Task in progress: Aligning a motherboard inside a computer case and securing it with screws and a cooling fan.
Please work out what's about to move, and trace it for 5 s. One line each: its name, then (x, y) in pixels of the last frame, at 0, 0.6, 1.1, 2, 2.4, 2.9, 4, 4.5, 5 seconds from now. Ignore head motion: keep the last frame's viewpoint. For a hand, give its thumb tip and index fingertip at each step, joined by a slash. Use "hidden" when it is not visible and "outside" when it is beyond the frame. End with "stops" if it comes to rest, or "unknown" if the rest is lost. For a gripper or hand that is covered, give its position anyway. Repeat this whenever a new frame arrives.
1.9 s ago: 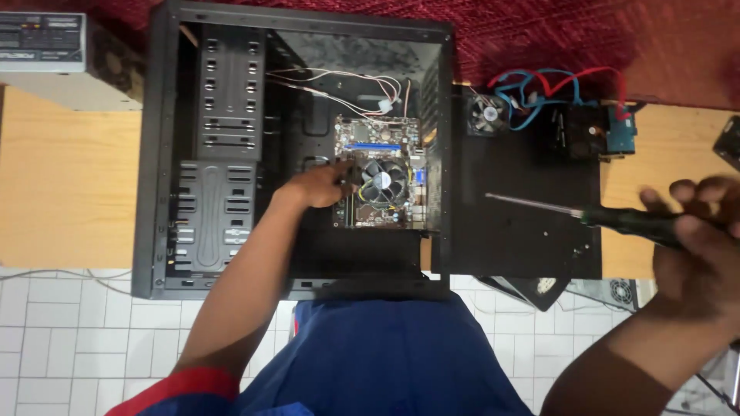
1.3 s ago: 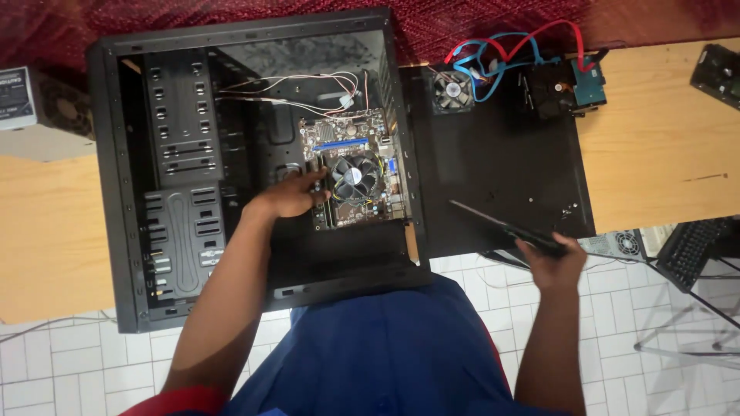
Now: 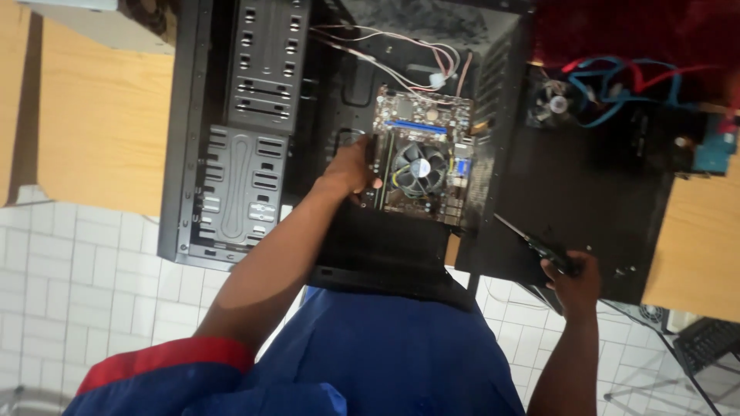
black-handled screwdriver: (540, 247) (543, 228) (542, 223) (556, 247) (566, 269) (579, 274) (589, 263) (565, 263) (517, 259)
open black computer case: (341, 144) (341, 144) (341, 144) (341, 144) (333, 131) (337, 142) (332, 132) (334, 148) (345, 146)
left hand: (383, 187)/(372, 144) (379, 168)/(375, 127) (391, 162)/(371, 126) (386, 188)/(372, 133) (385, 196)/(369, 134) (398, 202)/(375, 174) (453, 245)/(462, 243) (512, 256)/(475, 205) (200, 166)/(151, 146)
right hand: (542, 260)/(569, 255) (545, 258)/(569, 253) (543, 263)/(570, 257) (536, 258)/(568, 253) (539, 259)/(570, 256) (537, 259)/(569, 257) (541, 257)/(574, 255) (537, 257)/(563, 254) (516, 259)/(540, 255)

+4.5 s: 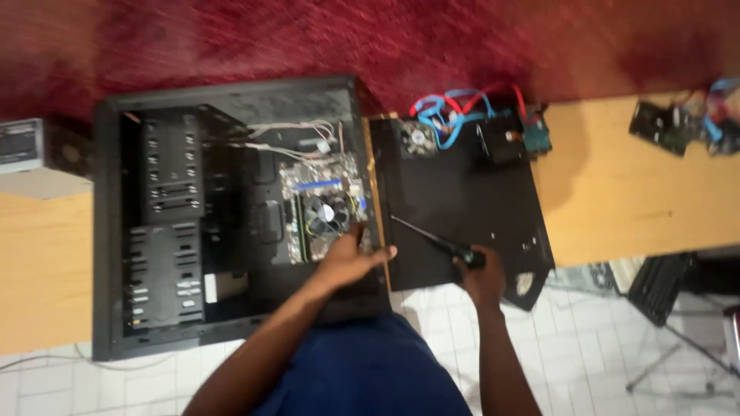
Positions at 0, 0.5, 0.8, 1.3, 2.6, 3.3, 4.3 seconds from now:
black-handled screwdriver: (441, 243) (412, 252) (405, 258) (410, 251) stops
black square case fan: (417, 139) (417, 139) (417, 139) (417, 139) (414, 157) (454, 183) (413, 236)
blue SATA cable: (439, 119) (439, 119) (439, 119) (439, 119) (439, 119) (420, 151) (430, 192)
red SATA cable: (472, 104) (472, 104) (472, 104) (472, 104) (472, 104) (462, 129) (459, 187)
left hand: (397, 250)/(368, 225) (121, 257)/(81, 258) (115, 259)/(88, 255) (223, 292)/(185, 244) (227, 284)/(191, 240) (226, 294)/(195, 242) (226, 294)/(196, 244)
right hand: (454, 256)/(475, 246) (440, 264)/(459, 254) (437, 266)/(454, 254) (438, 265)/(455, 254) (401, 169)/(420, 159) (483, 188)/(447, 174) (405, 268)/(418, 222)

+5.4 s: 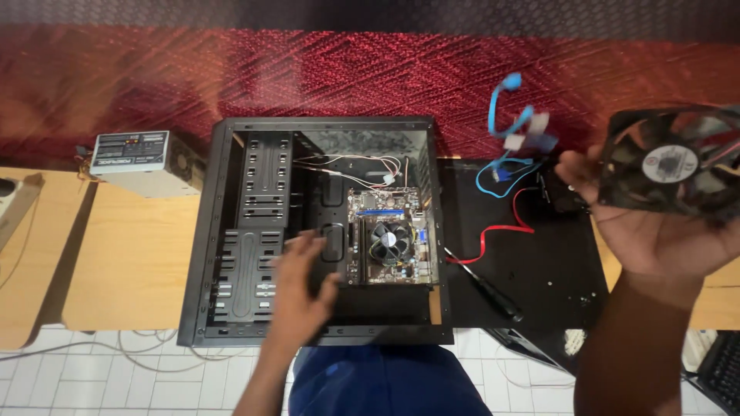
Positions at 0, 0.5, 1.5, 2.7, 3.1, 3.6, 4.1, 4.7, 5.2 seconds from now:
black square case fan: (671, 163) (728, 225) (430, 237) (293, 280) (333, 293) (376, 279) (401, 307) (400, 281) (395, 308)
blue SATA cable: (506, 113) (476, 298) (465, 281) (508, 167) (491, 179) stops
left hand: (336, 276)/(324, 240) (519, 282)/(538, 271) (425, 248)/(414, 193) (253, 276)/(301, 236) (312, 323)/(334, 246) (386, 326)/(364, 247) (364, 296)/(366, 249) (361, 293)/(360, 264) (395, 343)/(403, 278)
right hand: outside/(685, 122) outside/(648, 197) (434, 301)/(457, 214) (537, 163)/(533, 168) (430, 243)/(435, 221) (388, 327)/(402, 256) (434, 290)/(395, 291) (428, 283)/(417, 263) (400, 302)/(400, 285)

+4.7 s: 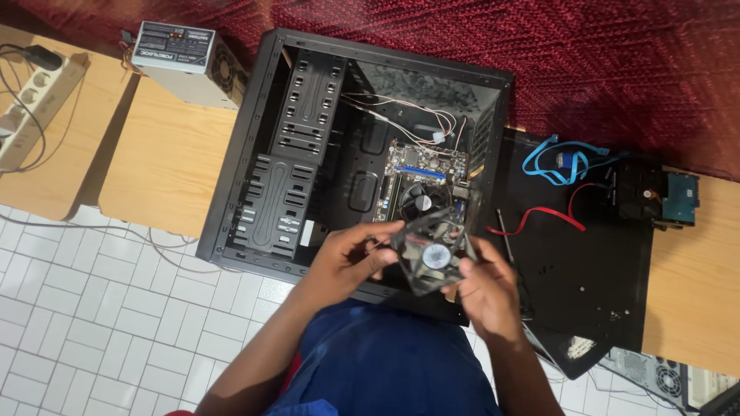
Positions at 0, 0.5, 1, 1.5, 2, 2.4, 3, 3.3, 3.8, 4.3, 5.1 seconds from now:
black square case fan: (435, 253) (419, 277) (356, 117) (433, 190) (458, 215) (419, 141) (391, 232) (388, 225) (291, 117) (288, 176) (301, 208)
left hand: (392, 257)/(398, 226) (412, 313)/(439, 250) (373, 164)/(342, 50) (422, 221)/(436, 157) (438, 236)/(462, 193) (423, 170)/(419, 109) (379, 266)/(404, 212) (397, 248)/(399, 198) (223, 155)/(291, 52) (271, 219)/(293, 128) (291, 243)/(306, 168)
right hand: (463, 263)/(456, 238) (424, 272)/(429, 254) (514, 244)/(505, 236) (509, 259)/(505, 250) (491, 255)/(500, 241) (498, 254)/(504, 242) (502, 255)/(513, 241) (507, 260)/(518, 247) (487, 240)/(491, 229) (444, 171)/(440, 159) (444, 159)/(447, 146)

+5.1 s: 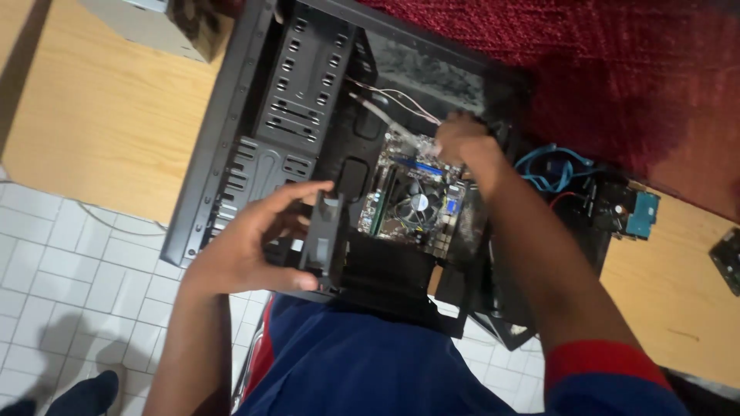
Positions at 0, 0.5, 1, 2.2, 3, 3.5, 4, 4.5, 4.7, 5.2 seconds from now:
black square case fan: (327, 239) (366, 246) (409, 240) (439, 224) (435, 217) (430, 217) (434, 218) (433, 221) (435, 226) (433, 219)
bundle of thin white and red wires: (410, 117) (415, 104) (414, 108) (425, 110) stops
left hand: (316, 284)/(332, 186) (361, 299)/(373, 206) (406, 284)/(413, 205) (441, 265)/(430, 193) (435, 253)/(430, 187) (431, 254)/(426, 188) (434, 256)/(429, 188) (434, 260)/(428, 192) (435, 261)/(430, 195) (431, 251)/(426, 186)
right hand: (447, 155)/(449, 140) (459, 116)/(460, 120) (447, 144)/(443, 136) (521, 281)/(527, 275) (544, 321)/(558, 324) (556, 309)/(556, 310) (546, 311)/(558, 313) (544, 302)/(554, 311) (551, 297)/(552, 315) (554, 326)/(537, 303)

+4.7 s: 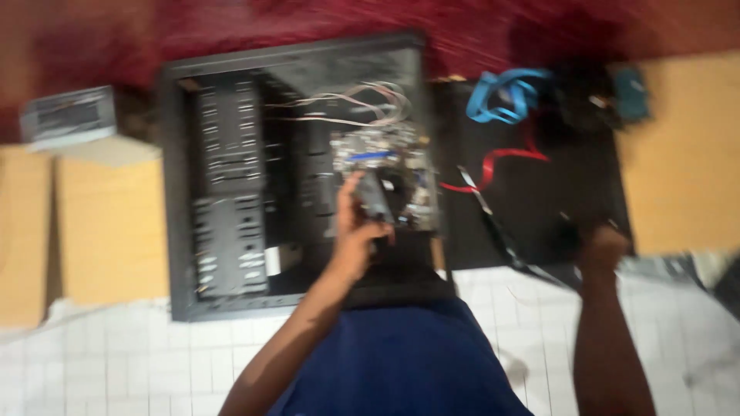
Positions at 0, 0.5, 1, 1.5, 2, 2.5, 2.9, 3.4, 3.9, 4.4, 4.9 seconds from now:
black-handled screwdriver: (491, 220) (491, 220) (491, 220) (491, 220) (489, 211) (458, 198) stops
black square case fan: (375, 200) (370, 195) (370, 192) (368, 190) (368, 190) (367, 191) (363, 195) (387, 195) (418, 186) (393, 227) (389, 238)
left hand: (387, 232)/(360, 175) (381, 225)/(352, 168) (385, 220)/(352, 168) (385, 220)/(352, 166) (382, 220)/(350, 167) (382, 220)/(350, 167) (374, 222)/(341, 167) (366, 185)/(385, 174) (422, 194)/(409, 159) (392, 211)/(384, 207) (385, 211)/(385, 208)
right hand: (582, 222)/(593, 240) (602, 251)/(574, 234) (494, 199)/(495, 195) (517, 212)/(515, 210) (490, 241)/(503, 235) (519, 210)/(517, 199) (534, 197)/(531, 188) (478, 198)/(485, 187) (470, 201)/(472, 195) (400, 204)/(403, 201) (391, 214)/(391, 211)

